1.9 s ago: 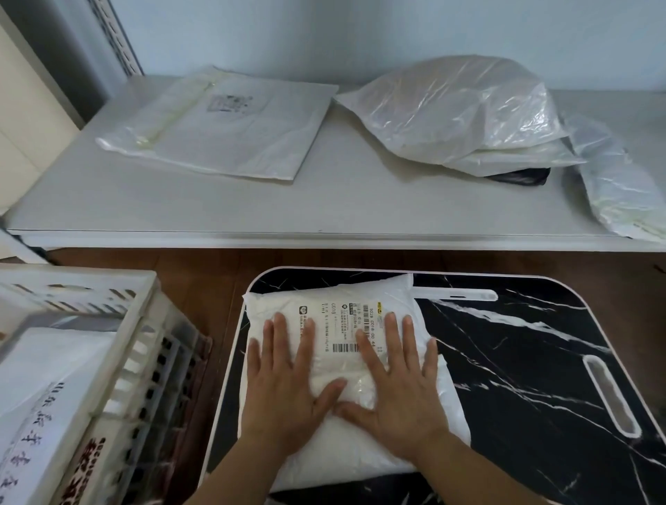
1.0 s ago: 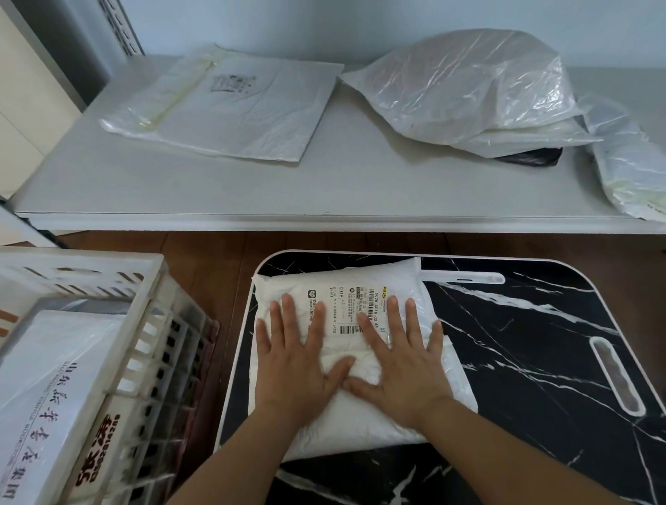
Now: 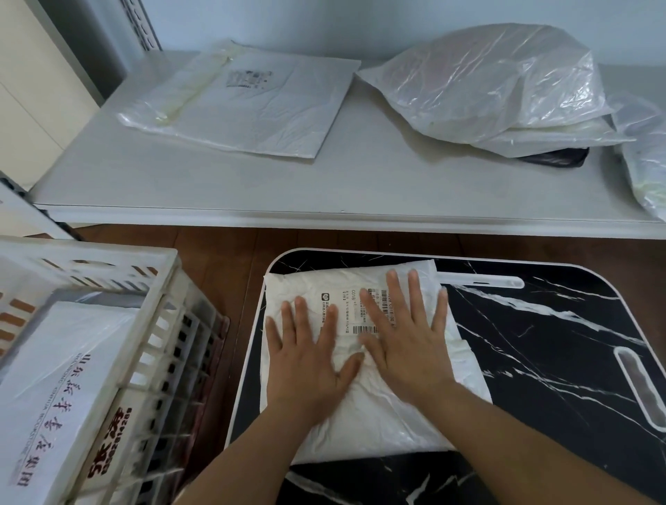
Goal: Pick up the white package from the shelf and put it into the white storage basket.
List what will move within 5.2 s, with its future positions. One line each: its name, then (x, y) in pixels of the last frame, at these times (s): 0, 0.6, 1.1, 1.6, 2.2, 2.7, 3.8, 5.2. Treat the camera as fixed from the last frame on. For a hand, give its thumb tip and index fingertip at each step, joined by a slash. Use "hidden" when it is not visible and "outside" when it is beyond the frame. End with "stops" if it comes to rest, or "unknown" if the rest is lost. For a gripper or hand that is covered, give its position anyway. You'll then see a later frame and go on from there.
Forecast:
small white folded mailer: (366, 361) (364, 359) (363, 357) (366, 359) (358, 369) (390, 376) (369, 365) (372, 369)
left hand: (357, 346)/(328, 307) (346, 314)/(337, 277) (347, 311)/(338, 273) (347, 314)/(334, 271) (337, 358)/(298, 319) (383, 373)/(367, 337) (373, 349)/(358, 329) (379, 343)/(355, 287)
right hand: (361, 326)/(365, 289) (351, 319)/(358, 279) (352, 319)/(355, 280) (357, 377)/(371, 326) (386, 402)/(372, 327) (405, 399)/(408, 334) (387, 345)/(391, 327) (385, 384)/(393, 317)

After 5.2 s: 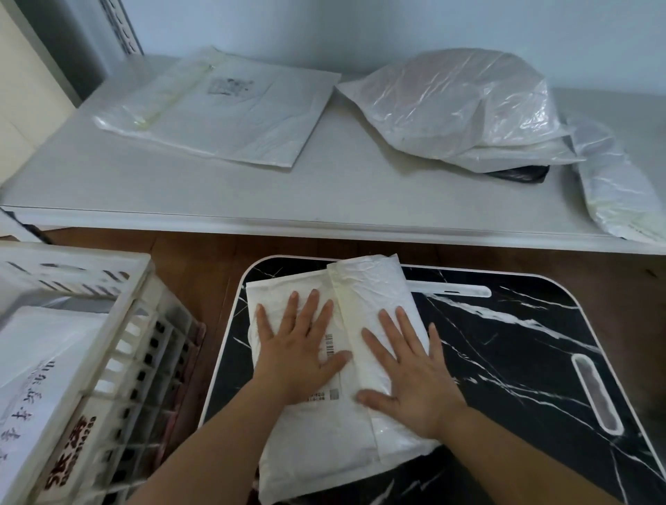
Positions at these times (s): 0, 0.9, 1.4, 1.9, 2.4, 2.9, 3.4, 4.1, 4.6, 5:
small white folded mailer: (341, 375) (336, 363) (230, 259) (20, 248) (30, 441) outside outside outside stops
left hand: (349, 350)/(328, 294) (253, 422)/(262, 382) outside outside outside outside (37, 473)/outside (37, 281)/outside (233, 217)/(222, 180) (244, 209)/(239, 189)
right hand: (353, 390)/(364, 324) (400, 425)/(418, 405) (215, 360)/(248, 319) outside outside outside/(17, 466) outside/(11, 456) (111, 281)/(136, 249) (301, 218)/(287, 191) (304, 182)/(291, 166)

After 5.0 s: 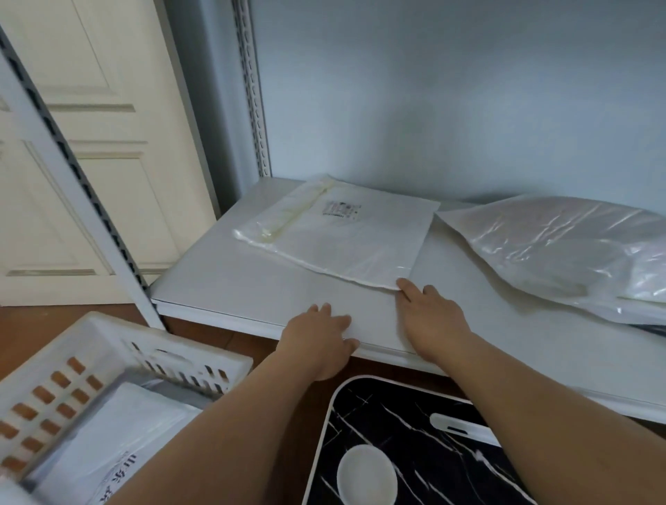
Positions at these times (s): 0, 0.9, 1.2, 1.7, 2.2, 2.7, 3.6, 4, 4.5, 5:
flat white bubble mailer: (341, 231) (404, 414) outside outside outside outside outside outside outside outside
left hand: (357, 333)/(349, 307) outside/(300, 447) outside/(329, 504) outside/(338, 492) outside/(419, 502) outside outside/(451, 489) outside/(451, 493) outside/(434, 488) outside
right hand: (416, 310)/(400, 289) outside outside outside outside outside outside/(479, 457) outside/(475, 452) outside outside

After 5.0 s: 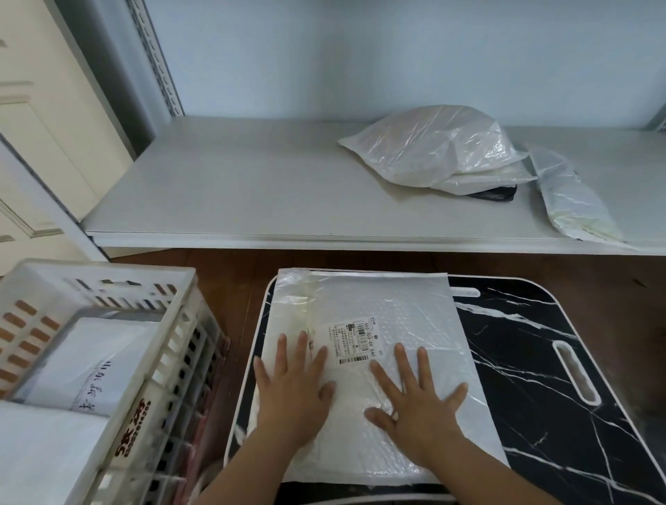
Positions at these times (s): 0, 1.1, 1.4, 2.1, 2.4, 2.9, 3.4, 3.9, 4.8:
flat white bubble mailer: (373, 373) (363, 367) (368, 372) (365, 384) (379, 383) (396, 366) (422, 396) (191, 377) outside
left hand: (330, 373)/(325, 337) (327, 424)/(322, 374) (305, 442)/(316, 395) (282, 431)/(247, 426) (291, 418)/(286, 398) (329, 380)/(328, 363) (291, 362)/(298, 376) (44, 334)/(67, 317) outside
right hand: (375, 410)/(372, 356) (366, 414)/(358, 369) (384, 452)/(363, 414) (425, 429)/(474, 403) (425, 450)/(443, 437) (470, 411)/(457, 449) (468, 372)/(465, 362) (304, 322)/(301, 305) (100, 345)/(131, 298)

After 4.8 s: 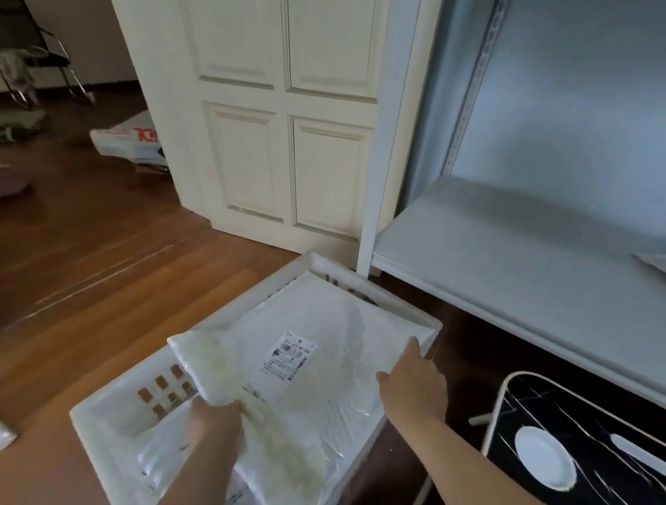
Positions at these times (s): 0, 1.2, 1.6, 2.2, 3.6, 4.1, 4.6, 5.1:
flat white bubble mailer: (302, 375) (300, 378) (300, 357) stops
puffy translucent white package: (653, 261) (653, 261) (653, 261) (653, 261) outside outside outside outside
left hand: (237, 407)/(222, 398) (358, 429)/(341, 381) (390, 336)/(370, 306) outside outside outside/(572, 286) outside (632, 450)/(654, 451)
right hand: (379, 363)/(410, 333) (335, 384)/(359, 390) (423, 356)/(431, 334) outside outside outside outside outside

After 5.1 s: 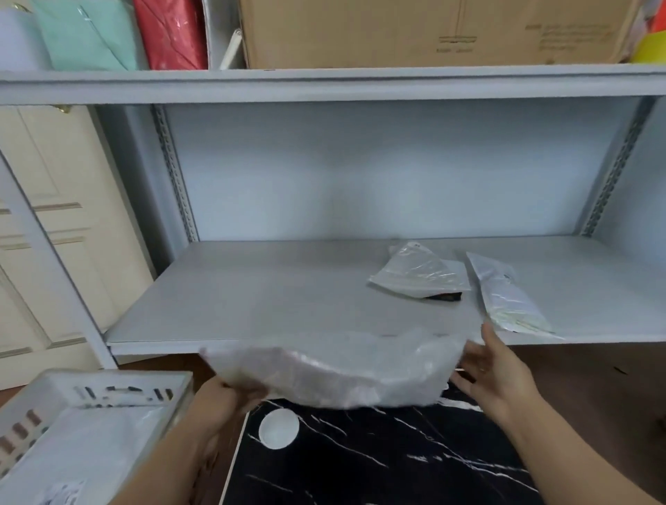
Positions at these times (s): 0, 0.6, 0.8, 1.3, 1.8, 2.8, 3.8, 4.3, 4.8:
puffy translucent white package: (335, 370) (357, 470) (358, 464) (351, 486) outside outside outside outside outside
left hand: (248, 396)/(260, 389) (241, 477)/(241, 444) (237, 482)/(251, 461) (300, 424)/(292, 397) (333, 463)/(329, 438) (343, 462)/(341, 433) (344, 460)/(341, 437) (343, 460)/(342, 438) (296, 480)/(291, 451)
right hand: (477, 323)/(462, 343) (454, 497)/(455, 457) (447, 483)/(452, 446) (355, 395)/(372, 370) (337, 459)/(356, 421) (352, 475)/(366, 446) (351, 481)/(363, 452) (350, 472)/(359, 432) (298, 451)/(308, 428)

